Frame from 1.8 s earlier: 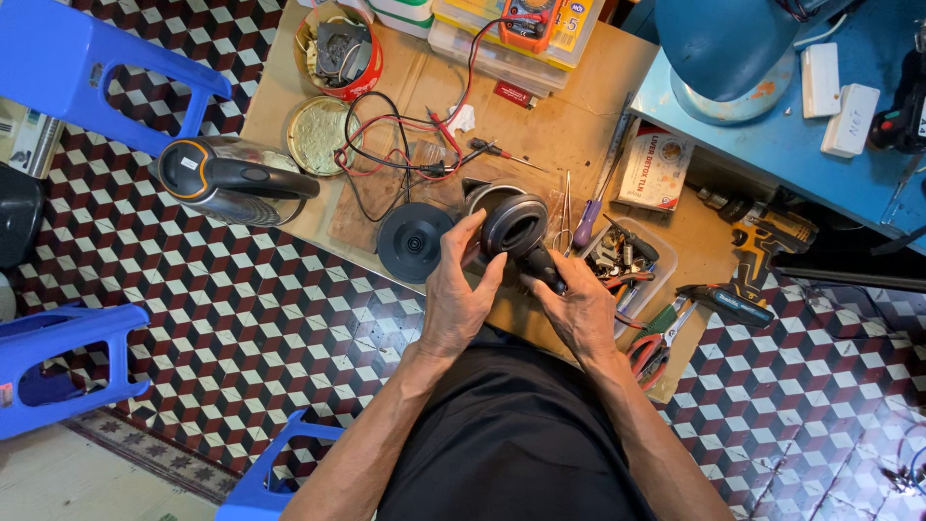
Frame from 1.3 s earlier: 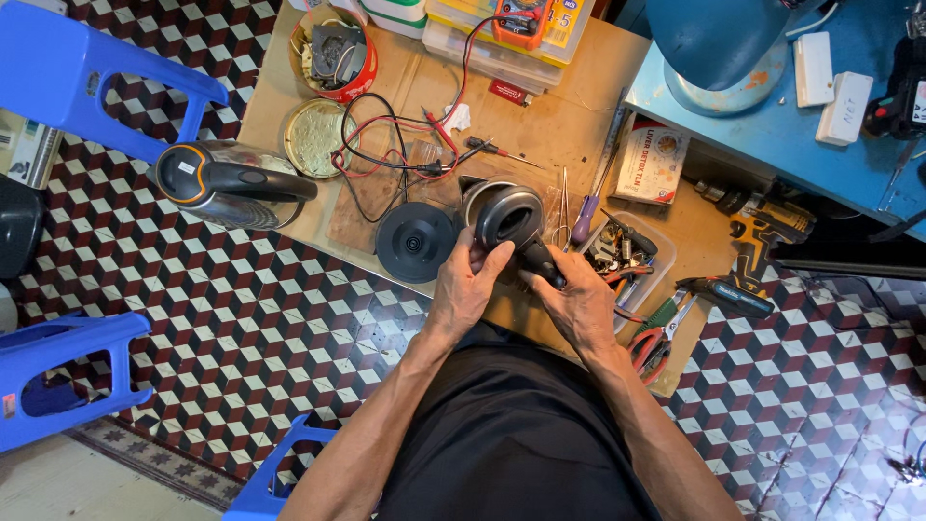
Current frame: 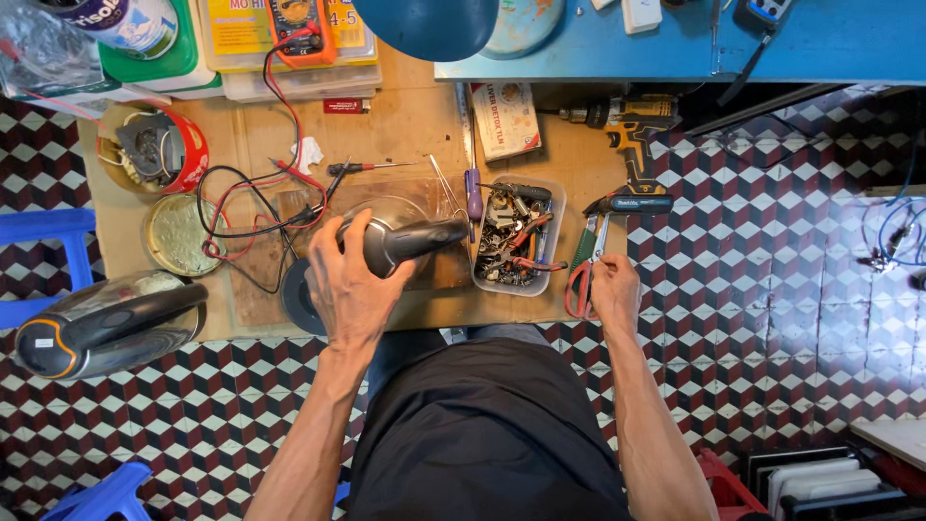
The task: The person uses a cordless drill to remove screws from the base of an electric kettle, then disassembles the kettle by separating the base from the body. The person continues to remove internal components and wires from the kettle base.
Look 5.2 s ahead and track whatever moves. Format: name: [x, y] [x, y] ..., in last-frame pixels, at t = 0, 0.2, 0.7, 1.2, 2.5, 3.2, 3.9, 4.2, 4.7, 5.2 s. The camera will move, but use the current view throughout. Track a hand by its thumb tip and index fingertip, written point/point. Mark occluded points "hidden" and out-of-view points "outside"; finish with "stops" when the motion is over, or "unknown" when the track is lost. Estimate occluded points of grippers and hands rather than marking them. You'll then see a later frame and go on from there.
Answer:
steel kettle body with black handle: [398, 236] [391, 231] [395, 225] [390, 232] [375, 242] [370, 240] [355, 241] [349, 271] [344, 246] [344, 246]
black kettle lid: [370, 246] [363, 238] [372, 238] [367, 242] [359, 249] [356, 248] [340, 250] [330, 281] [317, 249] [317, 249]
round black kettle power base: [304, 295] [304, 295] [304, 295] [304, 295] [304, 295] [304, 295] [304, 295] [304, 295] [340, 300] [240, 303]
dark gray handled tool: [530, 192] [530, 192] [530, 192] [514, 191] [551, 252] [544, 259] [545, 279] [519, 303] [523, 290] [523, 290]
left hand: [411, 265]/[366, 212] [402, 250]/[350, 206] [404, 269]/[342, 206] [399, 273]/[342, 208] [393, 277]/[351, 208] [393, 276]/[336, 204] [382, 275]/[322, 215] [370, 303]/[311, 245] [325, 319]/[304, 323] [226, 295]/[222, 292]
right hand: [599, 262]/[603, 259] [588, 249]/[589, 253] [504, 212]/[503, 200] [513, 204]/[516, 194] [543, 236]/[552, 234] [534, 245]/[543, 249] [535, 237]/[540, 238] [521, 278]/[519, 263] [514, 320]/[532, 304] [485, 343]/[505, 329]

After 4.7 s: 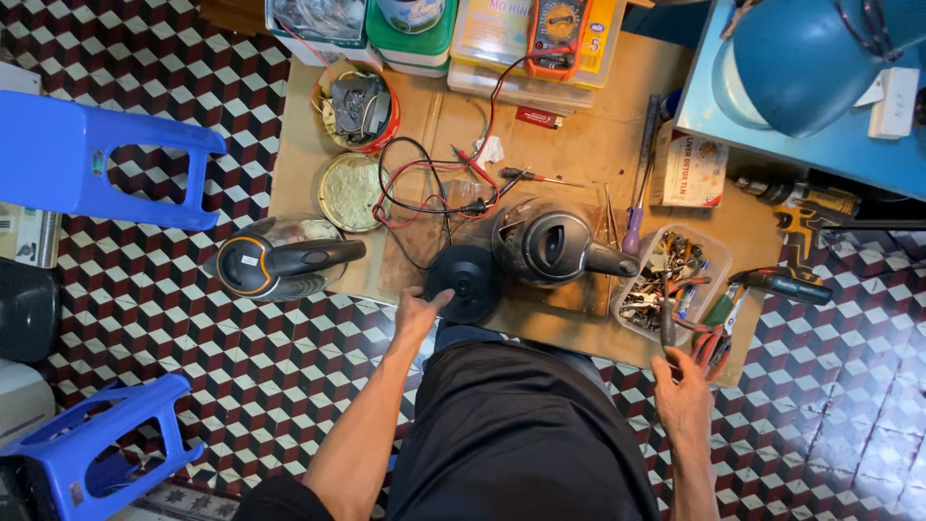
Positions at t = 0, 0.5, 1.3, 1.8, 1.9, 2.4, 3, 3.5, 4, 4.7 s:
steel kettle body with black handle: [543, 243] [543, 243] [543, 243] [569, 257] [578, 268] [581, 268] [576, 265] [576, 265] [576, 265] [567, 256]
black kettle lid: [554, 245] [554, 245] [554, 245] [579, 260] [583, 276] [580, 285] [588, 266] [588, 266] [588, 266] [571, 259]
round black kettle power base: [463, 284] [427, 267] [418, 233] stops
thin screwdriver with black and red handle: [540, 178] [540, 178] [540, 178] [540, 178] [540, 178] [540, 178] [540, 178] [582, 195] [648, 221] [661, 292]
left hand: [450, 298]/[420, 294] [413, 255]/[401, 249] [508, 204]/[501, 160] [562, 302]/[582, 222] [550, 314]/[587, 243] [544, 322]/[574, 248] [573, 224]/[571, 212] [557, 208]/[562, 201] [653, 204]/[637, 201] [566, 297]/[592, 222]
right hand: [659, 359]/[672, 348] [618, 370]/[632, 362] [651, 391]/[646, 389] [707, 322]/[707, 319] [699, 315]/[703, 313] [685, 309]/[690, 311] [702, 311]/[719, 297] [685, 349]/[692, 335] [690, 260]/[697, 222] [683, 319]/[671, 294]

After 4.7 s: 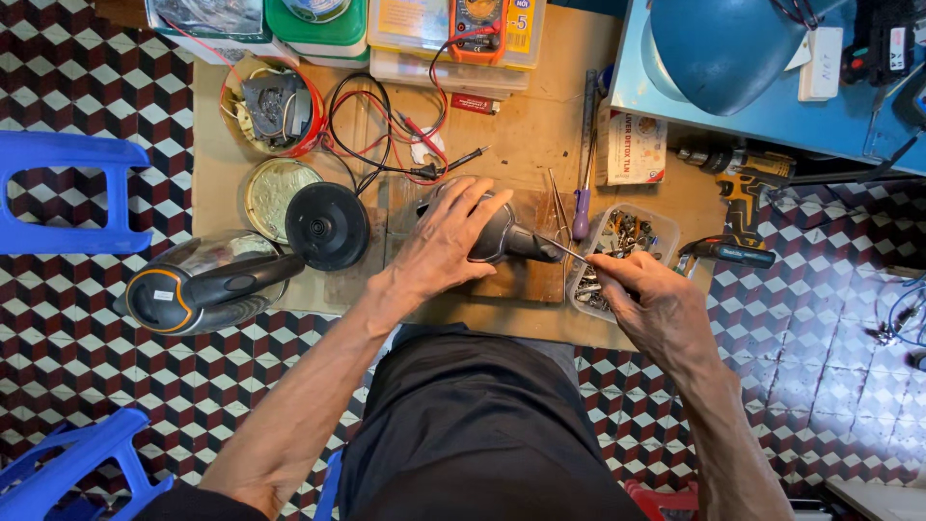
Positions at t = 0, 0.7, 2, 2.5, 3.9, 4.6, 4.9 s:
steel kettle body with black handle: [485, 229] [484, 224] [484, 222] [485, 223] [484, 226] [483, 222] [466, 208]
black kettle lid: [488, 232] [486, 224] [488, 225] [490, 226] [492, 232] [502, 234] [462, 247]
thin screwdriver with black and red handle: [582, 258] [572, 240] [543, 261] [553, 260] [565, 273] [549, 256] [535, 253]
left hand: [490, 271]/[505, 190] [495, 268]/[477, 179] [489, 268]/[491, 185] [491, 264]/[495, 184] [490, 268]/[502, 187] [516, 260]/[520, 235] [524, 279]/[530, 268]
right hand: [603, 283]/[591, 258] [580, 247]/[575, 241] [552, 298]/[550, 262] [572, 273]/[558, 255] [553, 288]/[559, 269] [526, 271]/[536, 233] [521, 265]/[531, 230]

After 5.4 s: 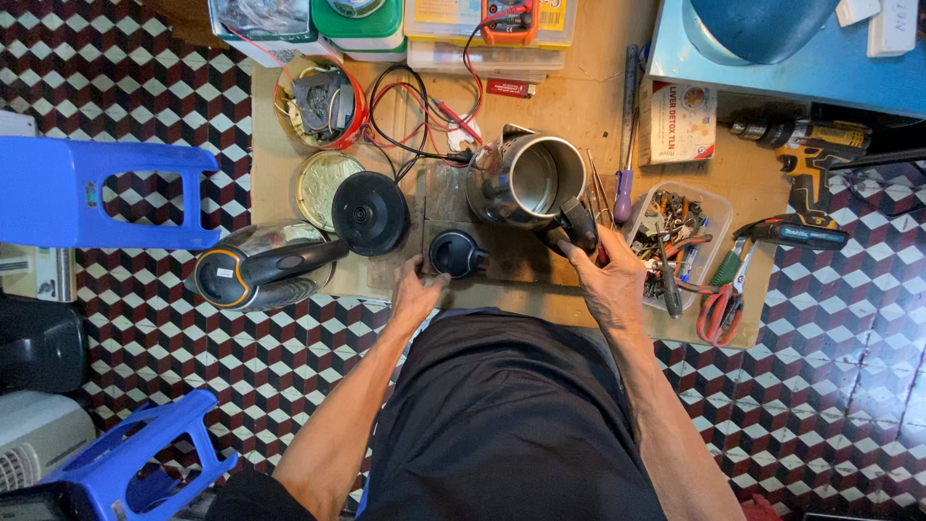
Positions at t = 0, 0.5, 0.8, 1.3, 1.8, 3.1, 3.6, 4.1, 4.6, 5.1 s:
steel kettle body with black handle: [532, 184] [550, 159] [577, 124] [575, 106] [566, 96] stops
black kettle lid: [454, 255] [461, 255] [466, 252] [521, 198] [589, 181] [599, 153] [589, 162] [542, 150] stops
thin screwdriver with black and red handle: [596, 246] [617, 209] [631, 175] [644, 172] [664, 192] [682, 164] [670, 175] [643, 177] [601, 172] [588, 182]
left hand: [448, 273]/[418, 253] [471, 255]/[441, 241] [461, 243]/[455, 233] [495, 197]/[501, 181] [574, 220]/[584, 182] [592, 158]/[580, 124] [585, 149]/[575, 124] [549, 134]/[544, 130] [549, 136]/[540, 128] [540, 135]/[536, 127]
right hand: [568, 248]/[584, 233] [587, 209]/[605, 191] [605, 164]/[629, 162] [619, 165]/[650, 135] [641, 192]/[621, 193] [655, 173]/[634, 166] [636, 174]/[623, 176] [649, 187]/[631, 178] [613, 187]/[600, 169] [600, 194]/[589, 183]

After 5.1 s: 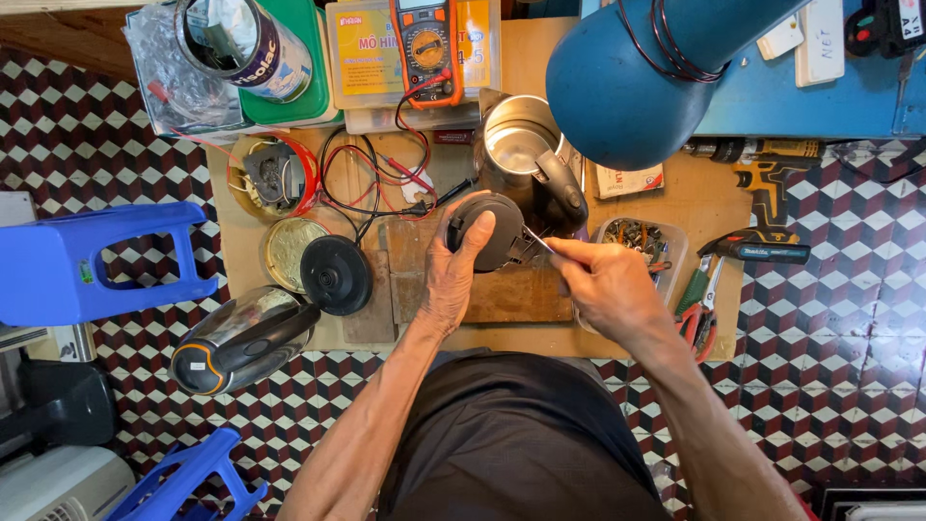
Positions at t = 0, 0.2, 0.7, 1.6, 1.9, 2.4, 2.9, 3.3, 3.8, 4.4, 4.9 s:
black kettle lid: [486, 232] [482, 230] [488, 237] [475, 235] [475, 233] [463, 233] [484, 241] [487, 240] [482, 229] [481, 230] [493, 236]
left hand: [484, 221]/[486, 201] [468, 210]/[483, 200] [498, 226]/[492, 203] [450, 199]/[485, 207] [448, 197]/[479, 203] [440, 195]/[478, 206] [473, 220]/[488, 212] [488, 232]/[487, 206] [470, 218]/[471, 199] [456, 212]/[469, 196] [465, 203]/[492, 202]
right hand: [559, 260]/[550, 245] [562, 260]/[547, 251] [544, 266]/[538, 256] [549, 264]/[528, 258] [546, 262]/[528, 249] [545, 253]/[527, 242] [555, 252]/[546, 233] [561, 250]/[554, 233] [554, 255]/[538, 245] stops

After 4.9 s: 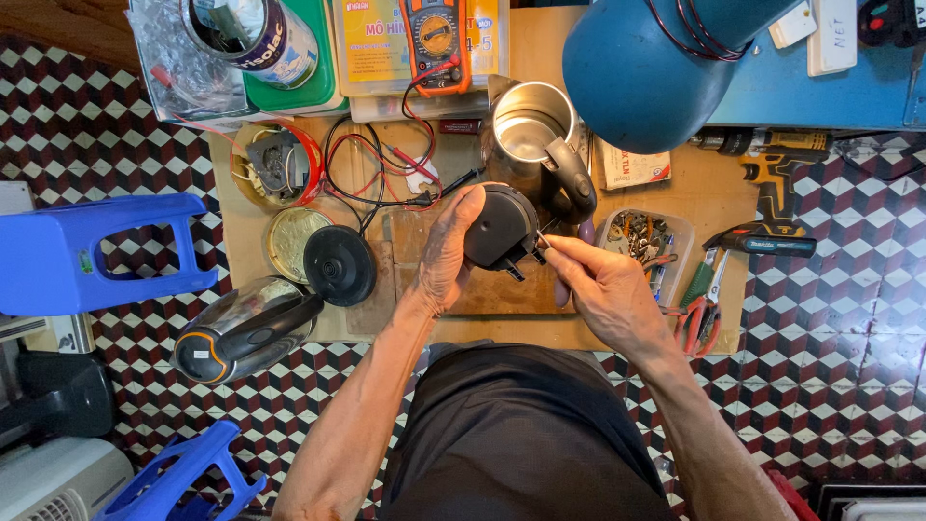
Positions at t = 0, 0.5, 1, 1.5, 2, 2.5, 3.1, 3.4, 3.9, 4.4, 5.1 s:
black kettle lid: [499, 227] [506, 220] [519, 215] [509, 228] [516, 227] [518, 227] [526, 228] [535, 234] [538, 231] [533, 237] [542, 253]
thin screwdriver with black and red handle: [544, 245] [547, 246] [555, 250] [560, 235] [558, 242] [559, 244] [563, 250] [569, 245] [570, 250] [574, 241] [571, 256]
left hand: [473, 193]/[499, 193] [540, 234]/[490, 173] [551, 230]/[500, 174] [539, 245]/[491, 187] [542, 246]/[497, 187] [541, 247]/[498, 184] [550, 250]/[505, 187] [561, 252]/[514, 192] [559, 255]/[521, 185] [547, 266]/[525, 189] [546, 282]/[552, 204]
right hand: [553, 259]/[539, 240] [550, 259]/[549, 247] [560, 264]/[553, 249] [571, 250]/[555, 231] [564, 255]/[552, 232] [567, 258]/[552, 238] [570, 262]/[556, 241] [572, 253]/[559, 234] [578, 260]/[563, 241] [585, 255]/[576, 234] [572, 259]/[561, 265]

